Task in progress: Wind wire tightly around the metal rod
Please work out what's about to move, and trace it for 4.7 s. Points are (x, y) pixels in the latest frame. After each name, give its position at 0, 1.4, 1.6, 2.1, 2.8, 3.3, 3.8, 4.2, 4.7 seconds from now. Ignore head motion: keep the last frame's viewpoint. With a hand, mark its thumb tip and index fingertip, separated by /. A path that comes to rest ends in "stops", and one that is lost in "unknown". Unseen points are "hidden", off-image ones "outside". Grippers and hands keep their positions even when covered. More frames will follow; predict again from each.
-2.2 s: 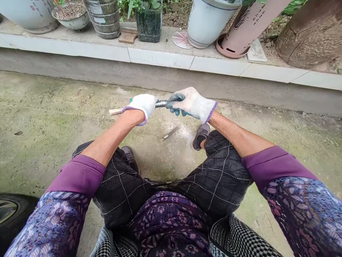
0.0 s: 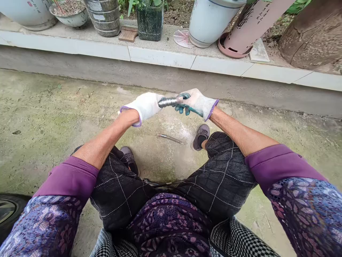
long rod with thick silver wire coil: (151, 106) (143, 108) (146, 111) (146, 103) (152, 105) (142, 109) (152, 101) (140, 107) (152, 102)
short stick with small wire winding: (170, 138) (171, 144) (169, 145) (171, 142) (164, 144) (161, 146) (162, 145) (159, 146) (156, 142)
left hand: (162, 107)/(163, 107) (150, 108)/(152, 109) (155, 112)/(156, 114) (152, 104)/(152, 104) (159, 112)/(161, 110) (151, 111)/(152, 112) (163, 106)/(165, 103) (149, 109)/(149, 109) (161, 107)/(162, 106)
right hand: (174, 105)/(174, 106) (167, 114)/(164, 115) (173, 106)/(170, 107) (167, 113)/(164, 113) (169, 112)/(166, 112) (169, 109)/(166, 109) (170, 109)/(168, 109) (171, 108)/(167, 109) (175, 107)/(172, 108)

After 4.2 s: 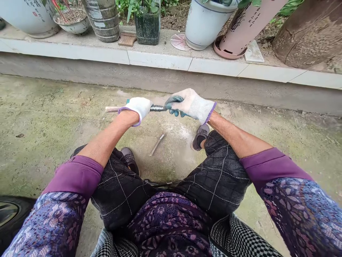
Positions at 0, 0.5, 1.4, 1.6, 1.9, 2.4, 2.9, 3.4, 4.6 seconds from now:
long rod with thick silver wire coil: (139, 109) (150, 103) (143, 105) (141, 105) (142, 111) (143, 105) (151, 111) (139, 108) (153, 105)
left hand: (147, 110)/(147, 110) (159, 107)/(160, 107) unknown
right hand: (168, 108)/(165, 110) (172, 107)/(170, 108) (176, 112)/(171, 113) (168, 117)/(164, 119) (173, 104)/(168, 106) (165, 114)/(163, 114) (170, 99)/(172, 100) (165, 111)/(162, 112) (173, 104)/(170, 105)

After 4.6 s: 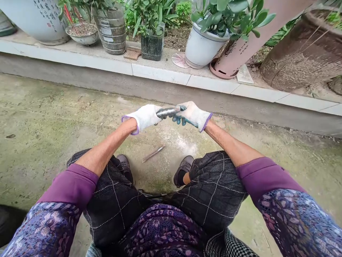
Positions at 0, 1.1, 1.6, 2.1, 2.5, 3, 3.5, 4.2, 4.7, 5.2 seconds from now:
long rod with thick silver wire coil: (153, 116) (142, 118) (155, 121) (147, 113) (151, 118) (150, 112) (143, 120) (156, 116) (146, 114) (153, 115)
short stick with small wire winding: (153, 153) (154, 155) (157, 154) (160, 152) (165, 147) (169, 144) (168, 148) (170, 148) (172, 142) (168, 139)
left hand: (161, 119)/(162, 119) (149, 117)/(150, 118) (164, 123)/(163, 125) (156, 111)/(156, 112) (159, 118)/(161, 118) (158, 111)/(159, 111) (151, 121)/(153, 122) (166, 120)/(169, 118) (155, 113)/(156, 113) (162, 116)/(163, 115)
right hand: (172, 116)/(170, 117) (169, 121)/(166, 123) (175, 117)/(175, 117) (172, 122)/(169, 122) (176, 116)/(172, 116) (172, 121)/(167, 121) (170, 122)/(169, 124) (173, 110)/(174, 112) (167, 120)/(164, 123) (170, 111)/(169, 113)

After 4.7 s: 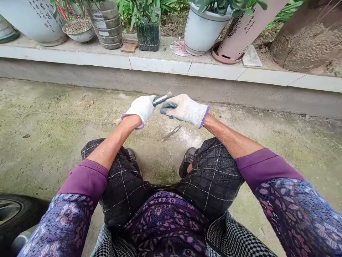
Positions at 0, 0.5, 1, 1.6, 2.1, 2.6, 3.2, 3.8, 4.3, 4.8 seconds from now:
long rod with thick silver wire coil: (145, 107) (152, 107) (145, 113) (146, 103) (148, 113) (146, 104) (146, 112) (141, 106) (149, 113) (159, 98)
short stick with small wire winding: (172, 133) (168, 130) (173, 145) (174, 138) (167, 132) (168, 138) (166, 138) (163, 139) (165, 135) (168, 137)
left hand: (154, 105)/(155, 106) (161, 107)/(162, 107) (152, 112)/(155, 113) (155, 102)/(158, 102) (157, 112)/(159, 114) (155, 102)/(157, 102) (155, 113)/(157, 115) (149, 104)/(151, 104) (158, 118)/(159, 117) (167, 88)/(165, 95)
right hand: (165, 111)/(163, 114) (168, 102)/(168, 104) (169, 109)/(166, 112) (166, 115)/(162, 116) (171, 105)/(170, 106) (166, 112)/(163, 113) (168, 104)/(167, 105) (163, 113)/(161, 113) (168, 100)/(169, 102) (171, 96)/(169, 95)

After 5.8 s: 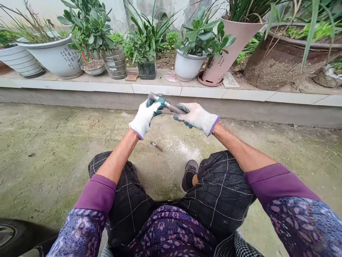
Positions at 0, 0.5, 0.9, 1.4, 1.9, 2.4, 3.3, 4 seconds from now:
long rod with thick silver wire coil: (172, 108) (172, 102) (176, 110) (182, 134) (182, 114) (181, 136) (184, 136) (172, 121)
short stick with small wire winding: (156, 146) (158, 150) (160, 150) (156, 152) (153, 153) stops
left hand: (161, 100)/(161, 99) (161, 97)/(161, 102) (160, 108)/(159, 110) (162, 127)/(164, 127) (165, 120)/(169, 120) (159, 127)/(163, 127) (161, 132)/(163, 131) (160, 120)/(158, 119)
right hand: (175, 118)/(174, 115) (177, 108)/(174, 101) (176, 112)/(174, 113) (177, 140)/(178, 143) (180, 115)/(181, 118) (175, 140)/(175, 143) (177, 141)/(179, 142) (166, 121)/(165, 127)

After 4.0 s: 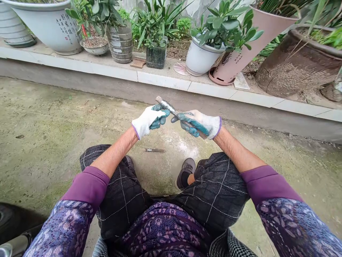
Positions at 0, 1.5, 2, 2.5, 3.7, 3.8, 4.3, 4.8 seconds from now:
long rod with thick silver wire coil: (181, 117) (194, 130) (189, 118) hidden (196, 122) (196, 122) (188, 120) (195, 126)
short stick with small wire winding: (155, 150) (158, 150) (158, 144) (159, 145) (163, 144) (163, 144) (165, 146) (158, 144)
left hand: (168, 114)/(166, 114) (171, 126)/(172, 127) (170, 121)/(173, 121) (170, 125)/(172, 126) (171, 126)/(173, 126) (172, 125)/(173, 125) (171, 124)/(174, 122) (171, 126)/(173, 126)
right hand: (176, 117)/(172, 122) (184, 134)/(185, 134) (179, 118)/(179, 118) unknown

